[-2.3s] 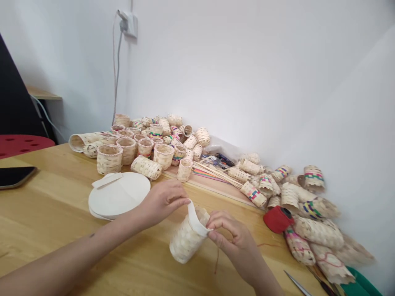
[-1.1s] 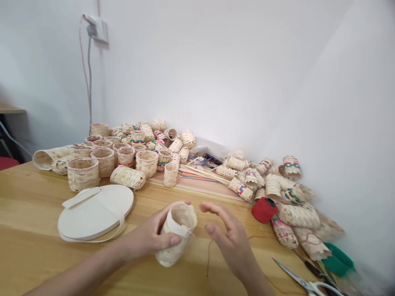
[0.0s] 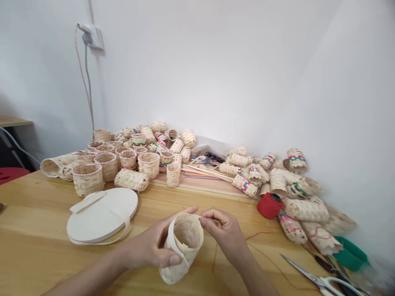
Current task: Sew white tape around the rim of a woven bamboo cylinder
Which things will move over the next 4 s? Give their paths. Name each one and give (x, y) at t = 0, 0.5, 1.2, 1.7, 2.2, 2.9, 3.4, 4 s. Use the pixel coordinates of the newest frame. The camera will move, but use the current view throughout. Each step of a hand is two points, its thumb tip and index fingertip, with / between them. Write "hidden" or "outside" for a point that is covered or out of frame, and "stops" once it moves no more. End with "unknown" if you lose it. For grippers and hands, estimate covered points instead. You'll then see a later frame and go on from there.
woven bamboo cylinder: (181, 247) (178, 224) (179, 224) (178, 226) (178, 234) (185, 221) (187, 222) (182, 230)
short strip of white tape: (172, 243) (173, 222) (174, 223) (175, 220) (176, 230) (185, 221) (189, 226) (184, 224)
left hand: (179, 265)/(194, 210) (181, 231)/(184, 195) (183, 232)/(185, 194) (180, 230)/(186, 198) (181, 245)/(192, 205) (175, 214)/(187, 207) (178, 224)/(187, 223) (170, 207)/(168, 211)
right hand: (199, 218)/(198, 223) (200, 220)/(201, 225) (197, 222)/(194, 227) (202, 225)/(191, 225) (193, 233)/(191, 226) (196, 226)/(195, 234) (193, 229)/(193, 238) (196, 228)/(196, 240)

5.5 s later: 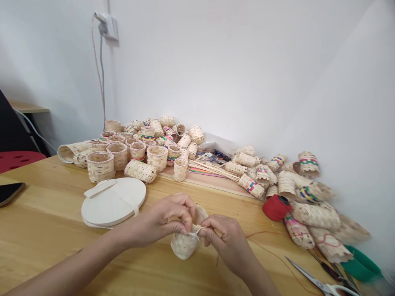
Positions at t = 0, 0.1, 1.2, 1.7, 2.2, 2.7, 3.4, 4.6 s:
woven bamboo cylinder: (188, 235) (188, 235) (189, 235) (190, 231) (195, 219) (195, 220) (195, 223) (198, 226)
short strip of white tape: (194, 232) (194, 232) (198, 228) (194, 221) (197, 217) (196, 217) (196, 219) (198, 214)
left hand: (191, 229)/(190, 239) (192, 229)/(191, 239) (192, 222)/(191, 228) (195, 223)/(201, 217) (195, 218)/(191, 226) (196, 219)/(195, 225) (197, 222)/(198, 226) (195, 216)/(196, 221)
right hand: (198, 228)/(201, 241) (197, 228)/(202, 243) (207, 218)/(205, 248) (199, 224)/(199, 234) (204, 219)/(206, 211) (202, 220)/(200, 225) (204, 221)/(202, 225) (204, 222)/(198, 220)

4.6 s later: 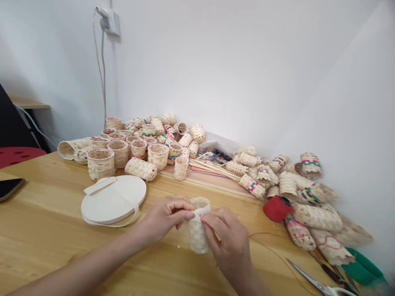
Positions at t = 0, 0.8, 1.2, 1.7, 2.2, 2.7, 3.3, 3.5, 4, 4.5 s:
woven bamboo cylinder: (199, 225) (199, 227) (198, 227) (195, 225) (193, 221) (197, 220) (185, 223) (174, 236) (170, 244) (185, 225)
short strip of white tape: (199, 214) (199, 219) (198, 221) (198, 228) (194, 218) (199, 216) (182, 187) (177, 192) (178, 195) (180, 189)
left hand: (196, 215)/(197, 221) (197, 217)/(199, 224) (197, 218)/(200, 224) (199, 221)/(201, 231) (196, 220)/(196, 206) (198, 226)/(201, 223) (169, 176)/(171, 179) (165, 176)/(166, 177) (166, 175)/(167, 177) (171, 176)/(170, 180)
right hand: (205, 221)/(200, 220) (205, 219)/(202, 224) (204, 221)/(200, 226) (202, 221)/(202, 209) (201, 222)/(196, 225) (201, 218)/(199, 227) (198, 229)/(197, 234) (191, 249)/(190, 248) (192, 256)/(192, 253) (198, 225)/(199, 233)

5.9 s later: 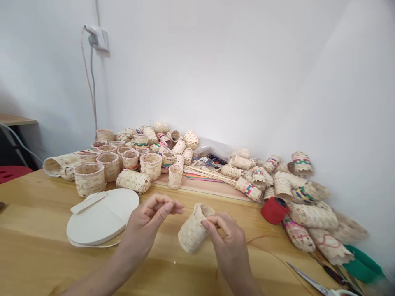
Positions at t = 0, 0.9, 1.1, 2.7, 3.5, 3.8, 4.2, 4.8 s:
woven bamboo cylinder: (195, 229) (185, 285) (170, 287) (165, 288) outside outside (160, 287) (175, 261)
short strip of white tape: (201, 211) (159, 284) (186, 241) (183, 257) (176, 273) (177, 267) (179, 250) (183, 233)
left hand: (177, 205)/(175, 207) (195, 254)/(207, 257) (186, 234)/(187, 242) (189, 248)/(196, 263) (182, 270)/(171, 286) (176, 264)/(175, 278) (175, 236)/(175, 252) (177, 224)/(169, 240)
right hand: (205, 220)/(204, 228) outside outside (181, 277)/(187, 276) (182, 279)/(191, 289) (176, 290)/(188, 282) outside (185, 282)/(186, 277)

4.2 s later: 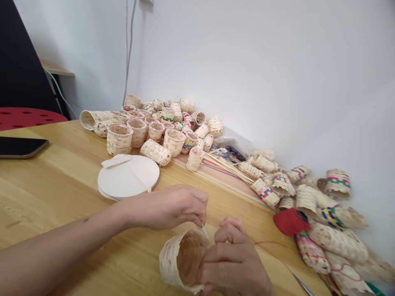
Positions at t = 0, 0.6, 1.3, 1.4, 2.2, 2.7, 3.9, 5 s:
woven bamboo cylinder: (184, 260) (198, 240) (218, 219) (221, 217) (219, 215) (218, 216) (220, 212) (220, 212)
short strip of white tape: (206, 233) (210, 217) (209, 198) (210, 198) (211, 209) (214, 212) (214, 211) (219, 215)
left hand: (203, 218)/(201, 233) (205, 207)/(194, 219) (200, 194)/(191, 205) (202, 195)/(192, 205) (217, 226)/(202, 229) (216, 221)/(210, 232) (213, 219)/(208, 231) (210, 214)/(219, 219)
right hand: (196, 290)/(199, 278) (210, 264)/(206, 258) (228, 227)/(226, 229) (230, 223)/(227, 226) (223, 216)/(223, 223) (221, 217)/(218, 224) (222, 220)/(213, 221) (228, 218)/(217, 221)

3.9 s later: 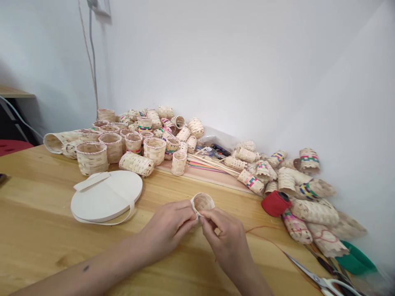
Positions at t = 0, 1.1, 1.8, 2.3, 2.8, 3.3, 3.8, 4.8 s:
woven bamboo cylinder: (202, 210) (201, 210) (196, 208) (195, 207) (195, 207) (198, 211) (196, 213) (193, 202)
short strip of white tape: (196, 211) (201, 214) (199, 220) (199, 217) (198, 217) (203, 218) (196, 204) (192, 197)
red sewing thread: (254, 229) (254, 229) (254, 229) (254, 229) (254, 229) (254, 229) (231, 234) (281, 247)
left hand: (196, 219)/(192, 232) (192, 215)/(200, 217) (196, 221)/(202, 230) (196, 217)/(197, 228) (197, 219)/(198, 228) (198, 221)/(198, 233) (193, 209)/(190, 216) (181, 206)/(181, 204)
right hand: (205, 218)/(197, 221) (209, 214)/(201, 220) (205, 223)/(204, 213) (202, 221)/(201, 221) (205, 220)/(203, 226) (204, 220)/(201, 214) (242, 219)/(239, 221) (192, 235)/(176, 226)

